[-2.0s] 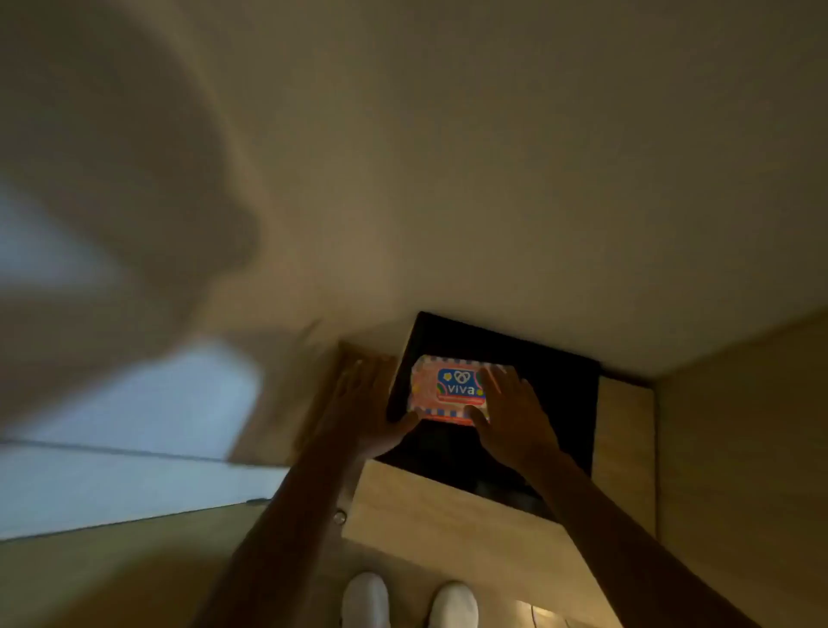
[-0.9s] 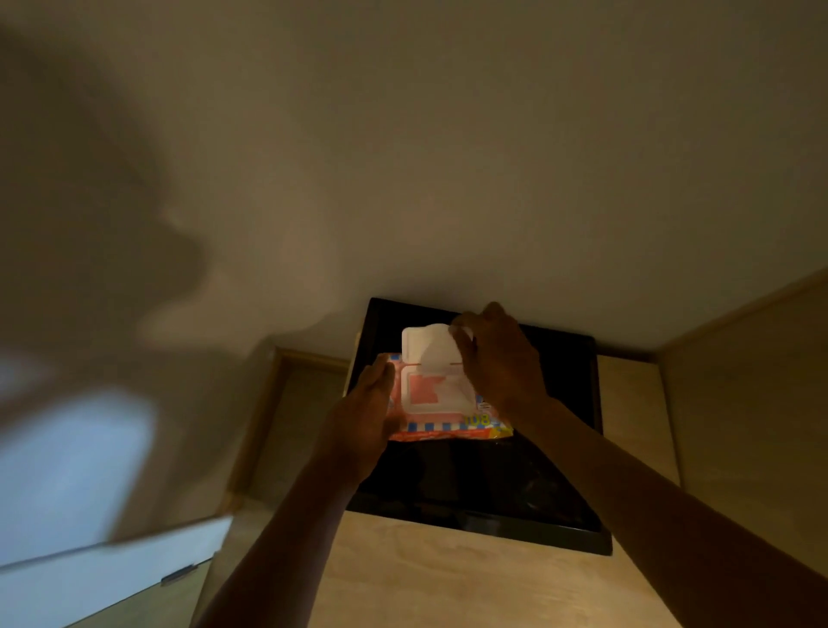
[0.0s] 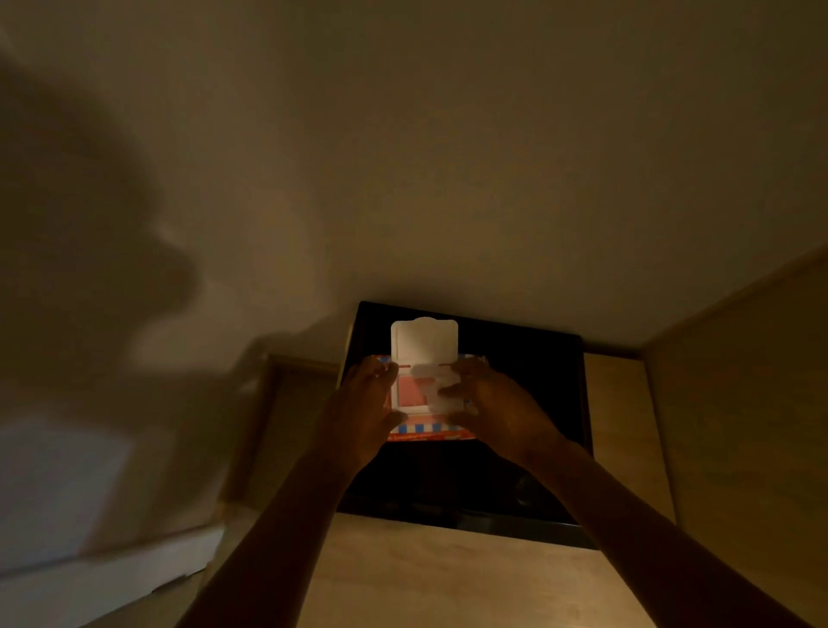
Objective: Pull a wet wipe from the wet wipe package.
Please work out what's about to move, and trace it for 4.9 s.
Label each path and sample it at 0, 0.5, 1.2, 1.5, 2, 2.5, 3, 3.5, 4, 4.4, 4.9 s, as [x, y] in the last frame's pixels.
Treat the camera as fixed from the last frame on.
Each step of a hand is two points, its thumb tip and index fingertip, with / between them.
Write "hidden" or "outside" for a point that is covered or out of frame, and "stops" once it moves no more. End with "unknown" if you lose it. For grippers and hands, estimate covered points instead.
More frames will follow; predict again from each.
white wet wipe: hidden hidden hidden [432, 381] [441, 381] [443, 380] [432, 378] [434, 367] [438, 349] [439, 342] [463, 310]
right hand: [448, 414]/[444, 377] [439, 408]/[430, 387] [446, 371]/[440, 378] [451, 365]/[441, 373] [425, 393]/[438, 353] [436, 383]/[434, 373] [430, 371]/[431, 369] [444, 354]/[435, 348] [451, 309]/[440, 315] [458, 291]/[450, 319] [498, 241]/[496, 268]

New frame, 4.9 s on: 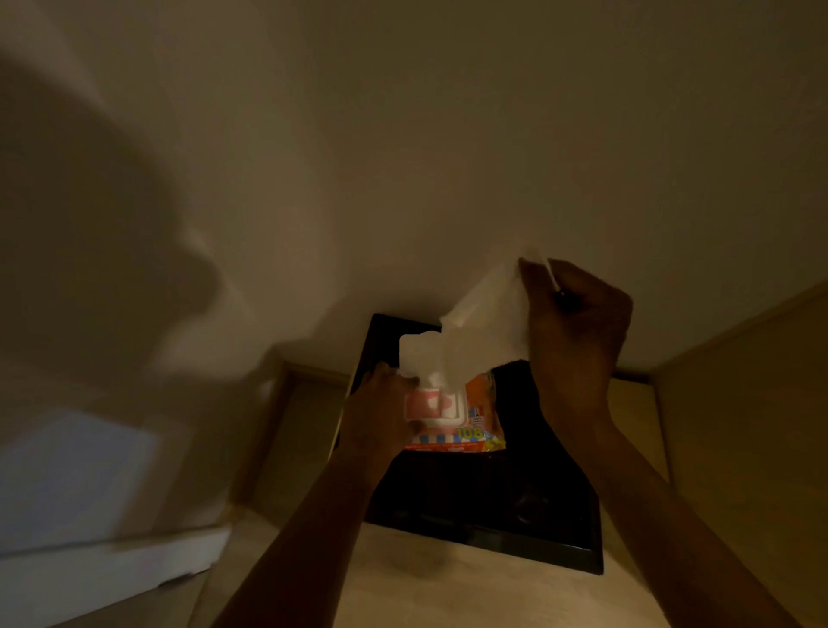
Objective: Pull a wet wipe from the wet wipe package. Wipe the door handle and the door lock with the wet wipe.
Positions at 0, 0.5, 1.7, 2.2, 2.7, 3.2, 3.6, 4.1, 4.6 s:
pink wet wipe package with flip lid: [444, 410] [440, 411] [383, 436] [383, 436] [383, 436] hidden hidden hidden hidden
white wet wipe: [489, 324] [518, 331] [470, 308] hidden hidden hidden hidden hidden hidden
left hand: [431, 426]/[421, 381] [414, 360]/[405, 333] [354, 311]/[342, 276] unknown
right hand: [524, 260]/[522, 286] [570, 253]/[550, 281] [423, 91]/[426, 158] unknown

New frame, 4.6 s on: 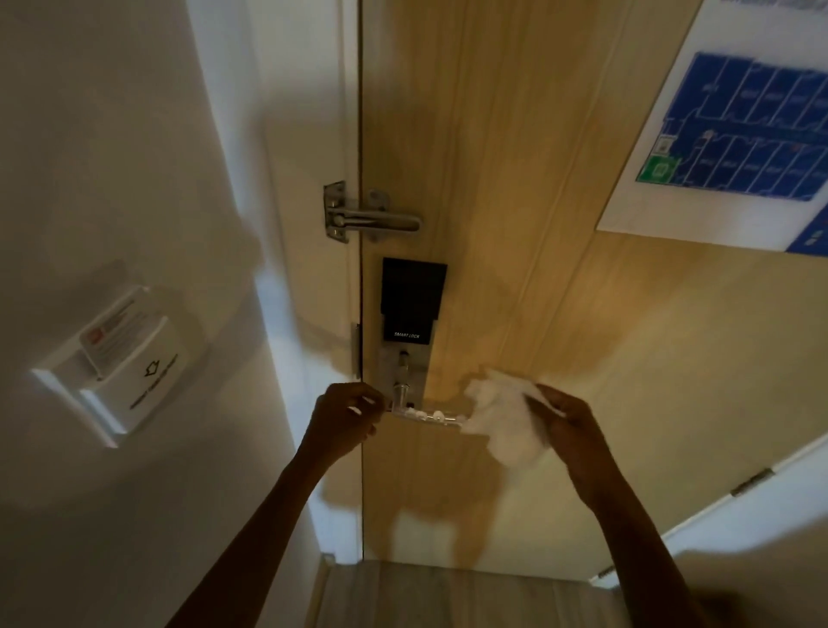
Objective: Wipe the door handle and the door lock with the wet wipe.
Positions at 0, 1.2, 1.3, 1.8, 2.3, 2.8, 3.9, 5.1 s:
white wet wipe: [506, 417] [441, 433] [455, 432] [437, 396] [425, 417] [430, 416] [445, 421] [393, 405]
left hand: [386, 403]/[386, 403] [395, 400]/[395, 405] [395, 399]/[393, 405] [392, 400]/[392, 405] [391, 405]/[391, 405] [393, 399]/[391, 403] [395, 400]/[393, 403] [381, 373]/[380, 382]
right hand: [525, 398]/[510, 385] [451, 423]/[446, 417] [463, 423]/[459, 416] [455, 383]/[446, 400] [432, 408]/[430, 419] [434, 410]/[432, 414] [454, 427]/[456, 425] [404, 400]/[406, 400]

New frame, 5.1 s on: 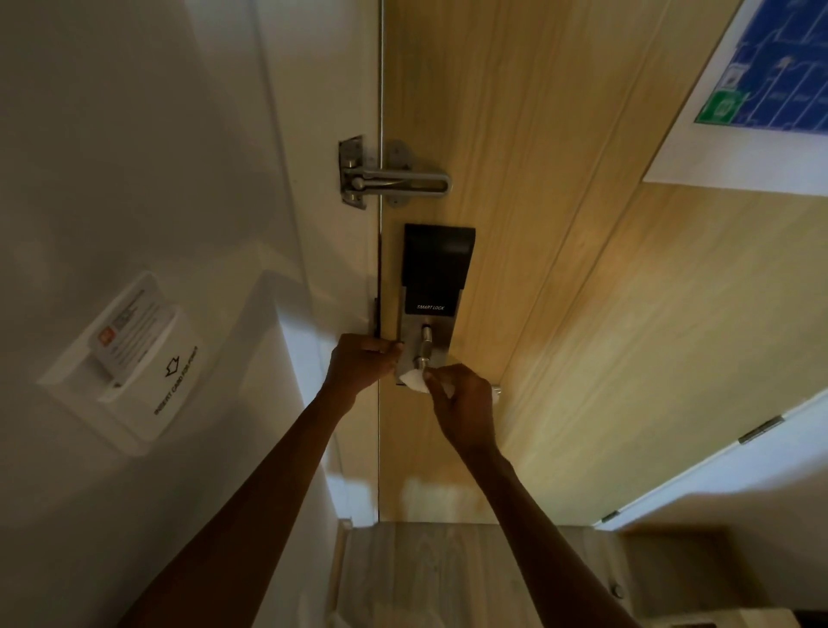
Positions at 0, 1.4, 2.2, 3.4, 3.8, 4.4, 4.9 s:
white wet wipe: [417, 379] [489, 394] [442, 390] [444, 387] [442, 386] [536, 401] [485, 397]
right hand: [428, 373]/[428, 373] [428, 401]/[435, 388] [448, 401]/[459, 389] [439, 397]/[444, 380] [438, 394]/[442, 379] [523, 397]/[516, 399] [502, 394]/[488, 384]

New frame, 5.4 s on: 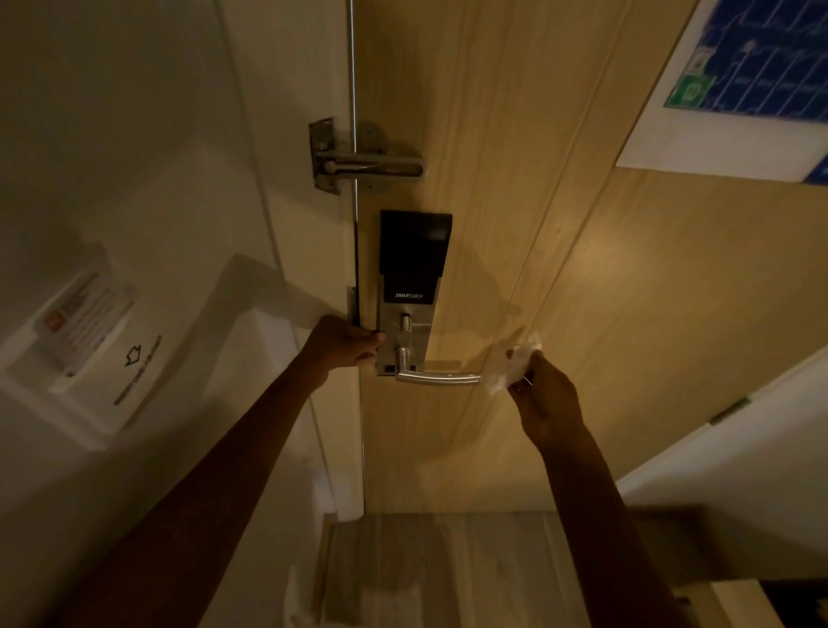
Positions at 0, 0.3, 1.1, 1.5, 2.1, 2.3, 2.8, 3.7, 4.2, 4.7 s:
white wet wipe: [511, 365] [495, 357] [454, 382] [444, 383] [471, 367] [476, 376] [476, 376] [427, 359] [402, 350] [384, 368]
left hand: [385, 339]/[376, 355] [382, 339]/[370, 354] [382, 338]/[376, 346] [383, 339]/[377, 350] [382, 338]/[375, 357] [381, 343]/[366, 356] [382, 336]/[377, 349] [368, 313]/[377, 340] [364, 313]/[376, 343] [360, 317]/[371, 338]
right hand: [527, 358]/[517, 348] [515, 345]/[502, 336] [453, 374]/[449, 373] [442, 375]/[438, 376] [481, 367]/[482, 356] [483, 379]/[484, 372] [488, 382]/[492, 370] [405, 341]/[416, 361] [403, 362]/[401, 365] [398, 385]/[391, 359]

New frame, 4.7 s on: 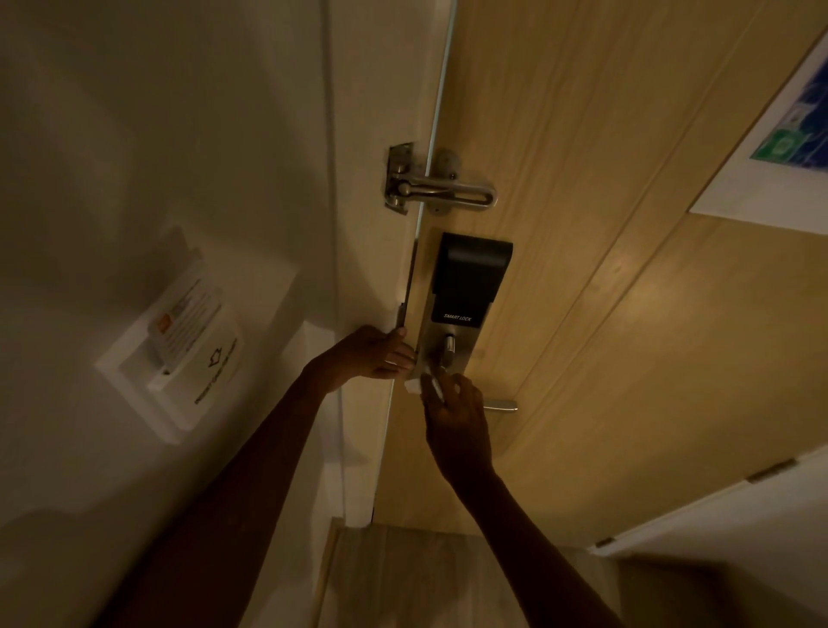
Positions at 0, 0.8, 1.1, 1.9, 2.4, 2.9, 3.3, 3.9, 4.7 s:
white wet wipe: [420, 385] [423, 396] [448, 410] [438, 399] [490, 415] [480, 372] [443, 377] [440, 391] [443, 394]
right hand: [433, 403]/[429, 376] [436, 417]/[431, 405] [447, 430]/[442, 409] [446, 407]/[439, 397] [505, 417]/[498, 399] [499, 379]/[493, 363] [455, 379]/[449, 370] [447, 382]/[449, 380] [449, 384]/[445, 390]

